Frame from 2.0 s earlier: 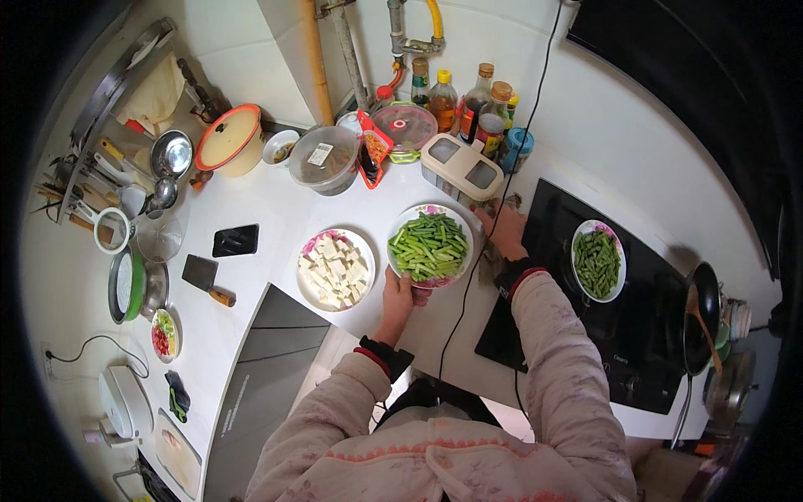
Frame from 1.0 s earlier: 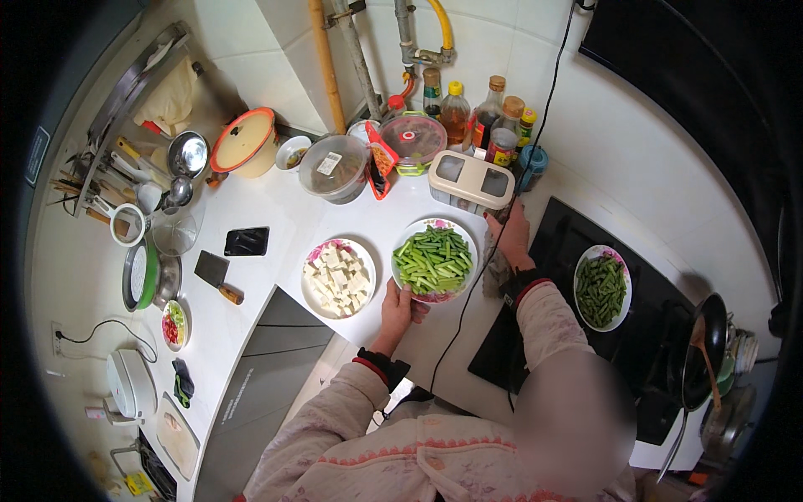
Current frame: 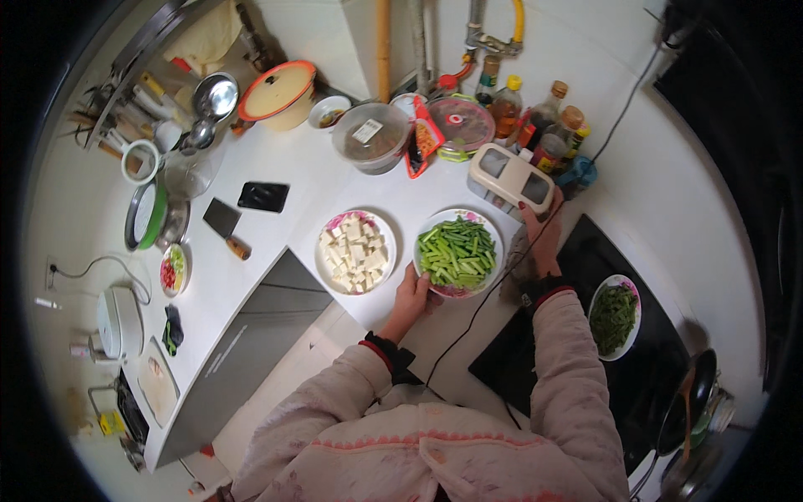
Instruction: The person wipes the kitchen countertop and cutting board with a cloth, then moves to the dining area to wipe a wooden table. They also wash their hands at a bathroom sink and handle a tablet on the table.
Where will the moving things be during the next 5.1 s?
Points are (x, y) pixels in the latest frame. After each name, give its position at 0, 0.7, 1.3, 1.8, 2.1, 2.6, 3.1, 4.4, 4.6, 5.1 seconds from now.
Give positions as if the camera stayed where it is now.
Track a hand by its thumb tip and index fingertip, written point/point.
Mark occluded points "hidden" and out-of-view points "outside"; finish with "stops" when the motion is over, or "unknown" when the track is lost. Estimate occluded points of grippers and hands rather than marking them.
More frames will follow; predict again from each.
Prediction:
floral plate of tofu cubes: (355, 251) (355, 251) (365, 250) (382, 263) (365, 264) (385, 267) (382, 248) (372, 225) stops
light gray dishcloth: (518, 261) (520, 267) (484, 374) (391, 359) (319, 293) (364, 194) (335, 221) (292, 291) (278, 285) (234, 380)
cleaver with wooden handle: (225, 222) (225, 222) (225, 222) (225, 222) (225, 222) (225, 222) (225, 222) (221, 237) (210, 264) (179, 412)
left hand: (426, 273)/(424, 261) (388, 309)/(397, 308) (338, 260)/(343, 241) (348, 272)/(352, 250) (309, 280)/(329, 270) (362, 214)/(370, 189) (341, 236)/(349, 221) (235, 261)/(235, 263) (225, 292)/(228, 296) (209, 435)/(210, 433)
right hand: (527, 204)/(551, 187) (511, 290)/(522, 270) (489, 393)/(499, 380) (395, 364)/(397, 347) (316, 315)/(324, 293) (395, 309)/(393, 307) (393, 288)/(393, 283) (286, 275)/(290, 273) (271, 282)/(276, 279) (224, 371)/(215, 365)

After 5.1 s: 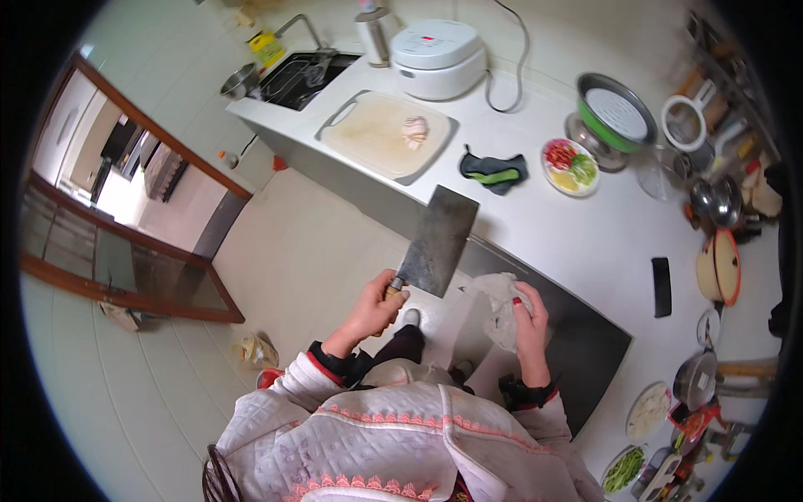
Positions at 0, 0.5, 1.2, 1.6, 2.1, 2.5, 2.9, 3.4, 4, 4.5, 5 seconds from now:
light gray dishcloth: (497, 307) (282, 208) (284, 64) (294, 72) (284, 92) (282, 86) (288, 87) (270, 127) (291, 179) (378, 242) (452, 244)
cleaver with wooden handle: (437, 245) (259, 179) (245, 106) (249, 99) (247, 90) (251, 86) (256, 84) (263, 69) (302, 115) (407, 206) (541, 218)
left hand: (408, 291)/(406, 286) (259, 223)/(259, 219) (241, 137)/(241, 138) (239, 126)/(241, 122) (244, 111)/(245, 112) (244, 110)/(250, 108) (246, 109)/(247, 110) (250, 94)/(251, 95) (290, 141)/(292, 155) (365, 208)/(388, 207) (509, 229)/(486, 251)
right hand: (516, 304)/(515, 286) (288, 215)/(280, 199) (281, 65)/(278, 60) (293, 69)/(292, 64) (285, 88)/(285, 81) (281, 78)/(284, 73) (289, 79)/(292, 74) (272, 114)/(277, 110) (300, 162)/(316, 150) (402, 240)/(422, 222) (530, 270)/(539, 239)

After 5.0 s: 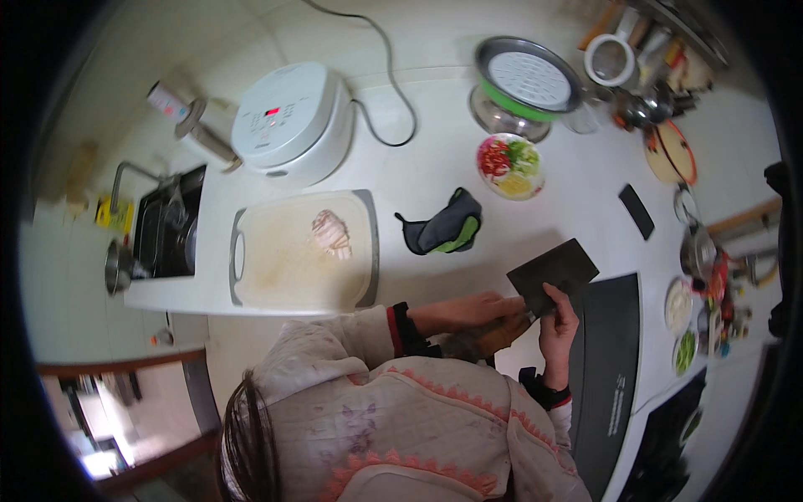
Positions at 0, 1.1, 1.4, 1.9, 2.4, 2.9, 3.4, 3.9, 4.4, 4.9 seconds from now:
light gray dishcloth: (470, 345) (385, 335) (385, 326) (404, 304) (532, 238) (558, 226) stops
cleaver with wooden handle: (548, 280) (367, 232) (364, 233) (358, 226) stops
green and dark gray towel: (443, 226) (443, 226) (443, 226) (443, 226) (443, 226) (451, 231) (487, 320) (304, 419) (202, 417) (132, 372)
left hand: (521, 307)/(506, 331) (388, 319)/(386, 309) (386, 315)/(388, 304) (385, 264)/(397, 274) (513, 240)/(504, 218) (428, 225)/(430, 222) (463, 297)/(447, 274) (283, 434)/(291, 414) (183, 411)/(189, 401) (123, 369)/(124, 360)
right hand: (549, 313)/(544, 285) (379, 249)/(388, 217) (383, 255)/(387, 237) (520, 249)/(516, 238) (550, 258)/(546, 233) (579, 228)/(578, 210) (491, 298)/(474, 282) (284, 393)/(277, 394) (200, 383)/(185, 363) (131, 353)/(115, 335)

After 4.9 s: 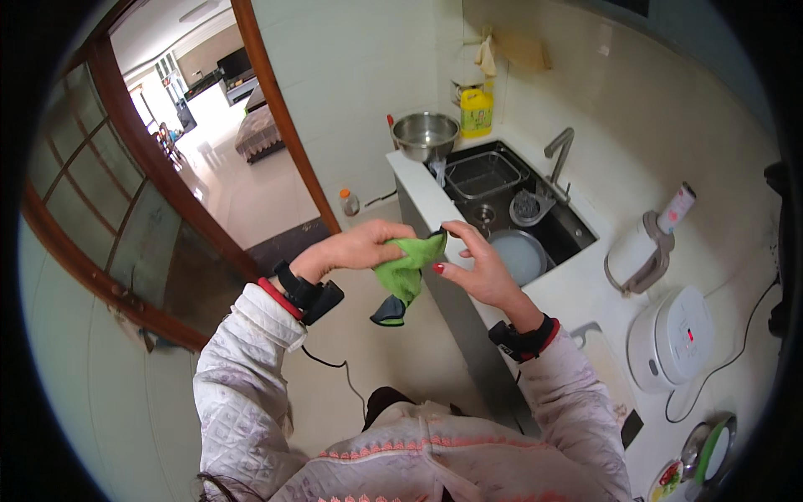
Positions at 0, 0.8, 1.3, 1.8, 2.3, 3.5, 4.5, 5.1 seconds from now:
green and dark gray towel: (406, 274) (399, 125) (415, 67) (412, 88) (455, 43) (478, 62) (488, 76) (488, 62)
left hand: (403, 255)/(417, 253) (377, 99)/(378, 103) (396, 41)/(401, 43) (422, 55)/(430, 57) (445, 29)/(451, 32) (499, 47)/(499, 46) (495, 55)/(499, 56) (486, 46)/(490, 42)
right hand: (441, 271)/(446, 226) (431, 116)/(432, 118) (450, 45)/(451, 40) (414, 61)/(421, 63) (471, 20)/(472, 23) (457, 55)/(465, 48) (491, 61)/(495, 62) (479, 60)/(483, 52)

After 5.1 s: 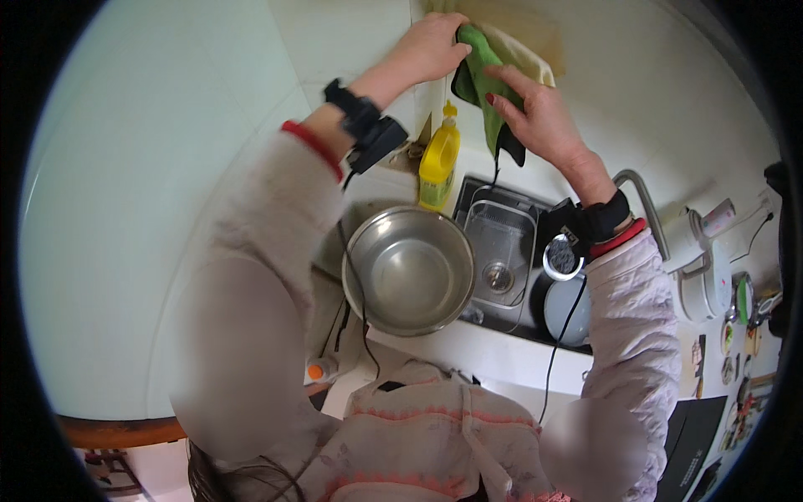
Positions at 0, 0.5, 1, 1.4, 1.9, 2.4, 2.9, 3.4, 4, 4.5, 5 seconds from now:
green and dark gray towel: (487, 88) (479, 116) stops
left hand: (463, 47)/(459, 31) (325, 289)/(338, 294) (458, 356)/(439, 377) (582, 408)/(571, 417) (644, 417)/(629, 422) (685, 418)/(677, 423) (694, 430)/(688, 432) (713, 410)/(710, 412) (714, 380)/(718, 368) stops
right hand: (494, 100)/(490, 73) (528, 311)/(530, 298) (524, 406)/(521, 419) (594, 448)/(586, 456) (621, 473)/(613, 479) (661, 463)/(655, 467) (681, 461)/(676, 464) (690, 458)/(689, 458) (719, 421)/(717, 421) (731, 382)/(735, 377) (734, 360)/(737, 353)

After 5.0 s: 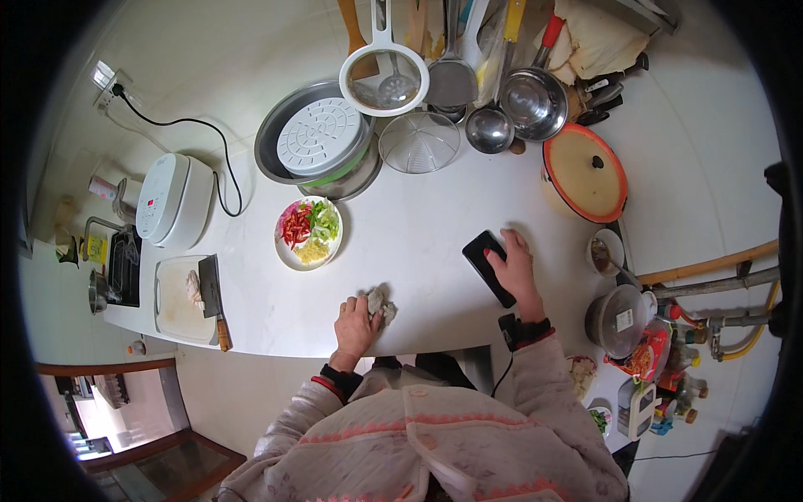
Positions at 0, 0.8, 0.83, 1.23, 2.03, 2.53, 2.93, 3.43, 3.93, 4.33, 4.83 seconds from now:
light gray dishcloth: (379, 305) (364, 323) (363, 323) (356, 309) (351, 306) (403, 336) (290, 315) (283, 322) (283, 322) hidden hidden
left hand: (380, 314)/(366, 302) (373, 345)/(359, 322) (373, 345)/(358, 322) (360, 326)/(348, 306) (355, 322)/(347, 301) (404, 347)/(415, 339) (303, 321)/(284, 307) (220, 403)/(236, 416) (200, 448)/(208, 456) (176, 455)/(184, 458) (169, 477)/(170, 471)
right hand: (489, 252)/(503, 230) (497, 173)/(497, 160) (496, 173)/(495, 161) (454, 211)/(450, 201) (422, 346)/(421, 334) (414, 382)/(410, 376) (392, 371)/(386, 369) (278, 376)/(295, 381) (193, 399)/(198, 400) (147, 386)/(150, 386) (127, 400)/(128, 399)

